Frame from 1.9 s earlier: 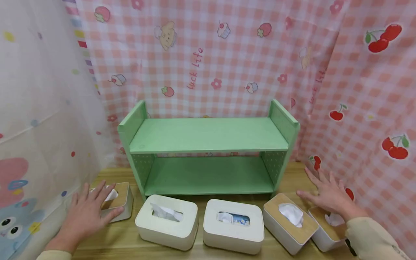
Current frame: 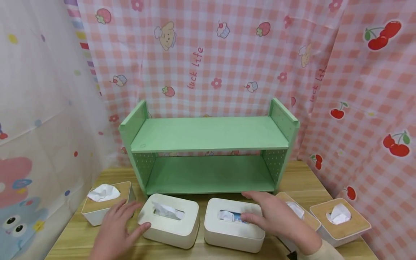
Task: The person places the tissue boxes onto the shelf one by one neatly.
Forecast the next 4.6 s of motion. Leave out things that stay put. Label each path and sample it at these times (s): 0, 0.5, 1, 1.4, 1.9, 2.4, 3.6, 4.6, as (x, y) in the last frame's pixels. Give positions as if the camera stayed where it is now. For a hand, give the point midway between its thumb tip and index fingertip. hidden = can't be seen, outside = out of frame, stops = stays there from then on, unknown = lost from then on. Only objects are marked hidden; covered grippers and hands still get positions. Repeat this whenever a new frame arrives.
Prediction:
cream tissue box with white tissue: (169, 220) (169, 220) (169, 220) (168, 219) (168, 219) (167, 218) (168, 209) (170, 192)
left hand: (149, 211) (150, 214) (152, 214) (151, 214) (150, 215) (149, 215) (149, 211) (152, 195)
right hand: (239, 201) (203, 207) (192, 211) (188, 214) (185, 213) (186, 209) (188, 200) (189, 183)

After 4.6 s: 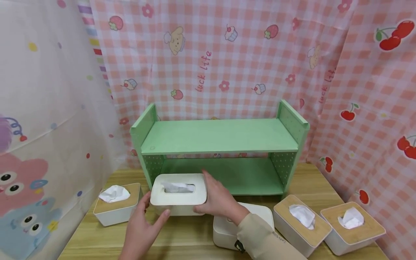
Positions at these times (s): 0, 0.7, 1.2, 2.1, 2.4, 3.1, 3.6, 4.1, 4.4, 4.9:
cream tissue box with white tissue: (179, 194) (178, 184) (178, 181) (177, 175) stops
left hand: (161, 196) (160, 190) (160, 188) (163, 182) (163, 181) (165, 181) (171, 184) (173, 187) (176, 188) (178, 190)

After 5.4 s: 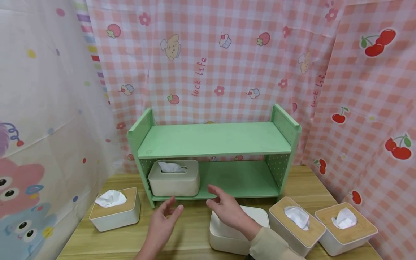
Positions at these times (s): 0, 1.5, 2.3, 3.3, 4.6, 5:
cream tissue box with blue pack inside: (239, 230) (239, 229) (239, 228) (221, 223) stops
left hand: (180, 197) (213, 227) (213, 229) (198, 223) (194, 224) (193, 224)
right hand: (206, 189) (246, 214) (249, 224) (234, 218) (241, 217) (242, 218)

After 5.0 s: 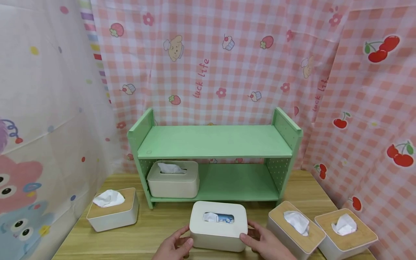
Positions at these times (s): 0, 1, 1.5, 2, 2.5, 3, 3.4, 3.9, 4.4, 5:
cream tissue box with blue pack inside: (218, 225) (218, 225) (218, 225) (218, 225) (218, 224) (219, 222) (219, 218) (222, 209) (224, 199) (224, 195)
left hand: (192, 227) (193, 227) (193, 227) (193, 228) (193, 227) (194, 226) (195, 222) (199, 215) (202, 206) (203, 201)
right hand: (241, 221) (242, 221) (241, 221) (240, 221) (240, 221) (241, 219) (240, 216) (243, 209) (243, 200) (241, 196)

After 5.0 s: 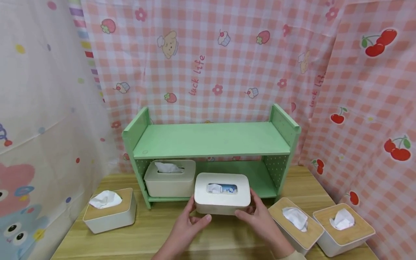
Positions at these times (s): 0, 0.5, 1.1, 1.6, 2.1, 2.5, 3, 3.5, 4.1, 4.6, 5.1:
cream tissue box with blue pack inside: (222, 194) (222, 189) (223, 187) (223, 187) (222, 185) (222, 184) (222, 182) (222, 181) (222, 179) stops
left hand: (201, 200) (202, 199) (203, 198) (203, 198) (204, 197) (204, 196) (204, 195) (205, 193) stops
right hand: (239, 194) (240, 188) (243, 188) (243, 188) (244, 188) (244, 187) (243, 187) stops

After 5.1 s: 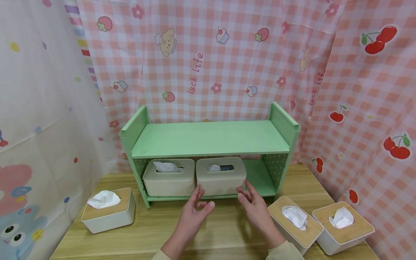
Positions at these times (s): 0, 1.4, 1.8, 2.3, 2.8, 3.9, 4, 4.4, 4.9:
white tissue box with wooden lid: (294, 225) (294, 225) (294, 225) (294, 225) (294, 225) (291, 225) (291, 225) (291, 225) (281, 226)
left hand: (206, 190) (200, 188) (200, 186) (202, 191) (208, 205) (223, 242) stops
right hand: (241, 184) (240, 184) (239, 184) (239, 184) (243, 187) (285, 212) (287, 213) (287, 216) (278, 216)

